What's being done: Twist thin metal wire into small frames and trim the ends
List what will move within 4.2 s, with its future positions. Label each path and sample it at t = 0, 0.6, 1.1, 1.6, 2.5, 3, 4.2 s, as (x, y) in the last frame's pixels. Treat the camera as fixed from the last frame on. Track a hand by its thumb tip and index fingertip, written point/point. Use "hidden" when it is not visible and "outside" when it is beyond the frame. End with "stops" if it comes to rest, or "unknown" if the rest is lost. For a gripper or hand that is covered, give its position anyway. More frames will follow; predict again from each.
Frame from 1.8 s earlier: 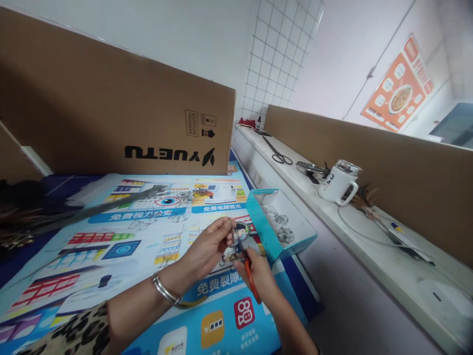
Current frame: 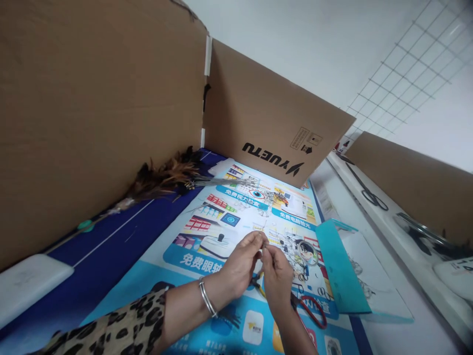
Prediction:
small thin metal wire frame: (262, 243) (254, 233) (252, 230) (248, 231) (242, 237) (240, 240) (238, 251)
left hand: (263, 236)/(266, 241) (255, 224)/(257, 227) (226, 230)/(226, 233) (221, 241)/(219, 244) unknown
right hand: (267, 251)/(263, 247) (258, 238)/(253, 239) (259, 238)/(254, 241) (255, 239)/(249, 241) (250, 242)/(245, 245) (246, 244)/(242, 247) (238, 252)/(237, 250)

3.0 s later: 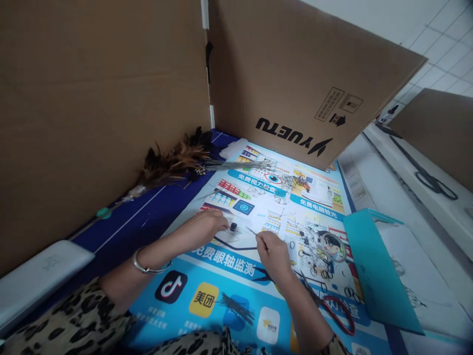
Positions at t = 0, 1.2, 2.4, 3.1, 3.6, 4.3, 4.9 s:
small thin metal wire frame: (253, 233) (250, 247) (265, 242) (252, 237) (255, 249) (251, 257) (259, 260)
left hand: (227, 226)/(228, 231) (243, 248)/(243, 256) (239, 227)/(244, 228) (240, 228)/(244, 229) (250, 247)/(256, 254) (254, 262)/(249, 268) (258, 267)/(256, 273)
right hand: (260, 239)/(256, 241) (250, 249)/(249, 246) (260, 239)/(256, 243) (256, 241)/(253, 245) (260, 247)/(259, 253) (256, 256)/(255, 257) (261, 260)/(264, 262)

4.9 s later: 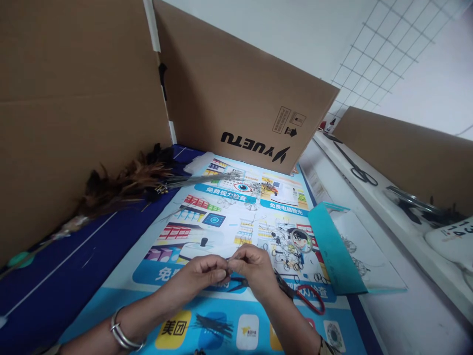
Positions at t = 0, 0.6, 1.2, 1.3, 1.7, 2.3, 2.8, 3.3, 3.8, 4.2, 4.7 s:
red-handled scissors: (296, 293) (296, 293) (293, 296) (293, 296) (293, 298) (301, 294) (325, 320) (401, 351) (428, 343) (418, 312) (403, 304)
small thin metal wire frame: (228, 264) (226, 265) (232, 261) (232, 261) (232, 262) (235, 264) (292, 279) (370, 303) (402, 312) (401, 282) (390, 273)
left hand: (227, 271)/(226, 278) (229, 266)/(226, 275) (229, 269)/(228, 275) (230, 270)/(230, 275) (228, 271)/(228, 277) (231, 273)/(230, 278) (292, 285)/(283, 290) (369, 306)/(361, 311) (403, 311)/(390, 312) (404, 288)/(392, 287) (391, 276)/(387, 275)
right hand: (230, 263)/(233, 265) (228, 263)/(231, 265) (300, 307)/(296, 292) (300, 310)/(296, 292) (308, 314)/(297, 291) (302, 309)/(302, 290) (317, 324)/(309, 300) (390, 348)/(371, 326) (420, 339)/(393, 320) (402, 301)/(392, 305) (389, 289)/(389, 304)

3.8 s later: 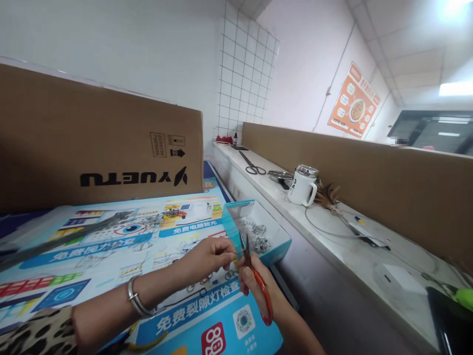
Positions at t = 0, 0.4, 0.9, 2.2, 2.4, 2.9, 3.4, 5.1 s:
red-handled scissors: (251, 268) (256, 249) (255, 249) (254, 248) (255, 248) (257, 251) (259, 253) (194, 336)
small thin metal wire frame: (239, 257) (247, 234) (249, 232) (245, 237) (247, 238) (250, 238) (252, 235) (152, 347)
left hand: (237, 256)/(233, 263) (248, 238)/(244, 242) (250, 233)/(248, 235) (246, 238)/(243, 242) (246, 240)/(242, 243) (248, 241)/(246, 244) (253, 239)/(249, 241) (148, 353)/outside
right hand: (246, 269)/(240, 268) (248, 248)/(247, 255) (248, 244)/(252, 256) (252, 247)/(248, 256) (254, 248)/(248, 256) (263, 246)/(251, 258) (268, 240)/(253, 254) (210, 334)/(196, 320)

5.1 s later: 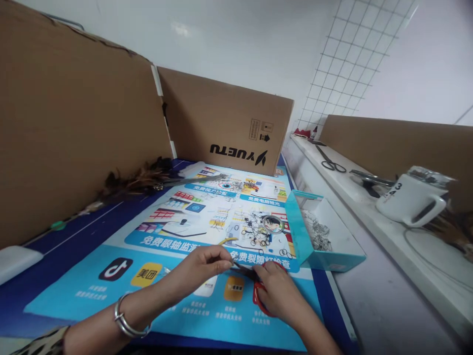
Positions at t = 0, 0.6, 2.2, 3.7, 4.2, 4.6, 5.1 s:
red-handled scissors: (254, 278) (248, 259) (194, 222) (210, 225) stops
small thin metal wire frame: (234, 261) (218, 240) (194, 220) (194, 231) stops
left hand: (233, 262)/(231, 267) (215, 242)/(214, 250) (189, 222)/(190, 227) (193, 235)/(188, 241) (194, 236)/(188, 243) (193, 229)/(190, 241) (192, 232)/(189, 243)
right hand: (262, 287)/(254, 269) (242, 262)/(239, 259) (203, 218)/(191, 232) (194, 229)/(204, 222) stops

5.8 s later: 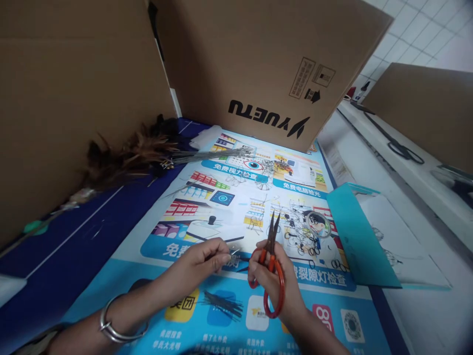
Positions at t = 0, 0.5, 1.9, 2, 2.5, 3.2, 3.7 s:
red-handled scissors: (270, 255) (253, 246) (252, 270) (252, 269) (261, 257) (252, 267) (252, 268)
left hand: (229, 254)/(225, 263) (225, 259)/(219, 268) (204, 253)/(213, 240) (202, 254)/(211, 242) (204, 256)/(203, 261) (199, 258)/(200, 262) (200, 253)/(199, 263)
right hand: (254, 263)/(261, 250) (237, 256)/(243, 241) (253, 277)/(248, 261) (254, 275)/(249, 259) (265, 263)/(261, 249) (252, 271)/(249, 256) (249, 272)/(247, 257)

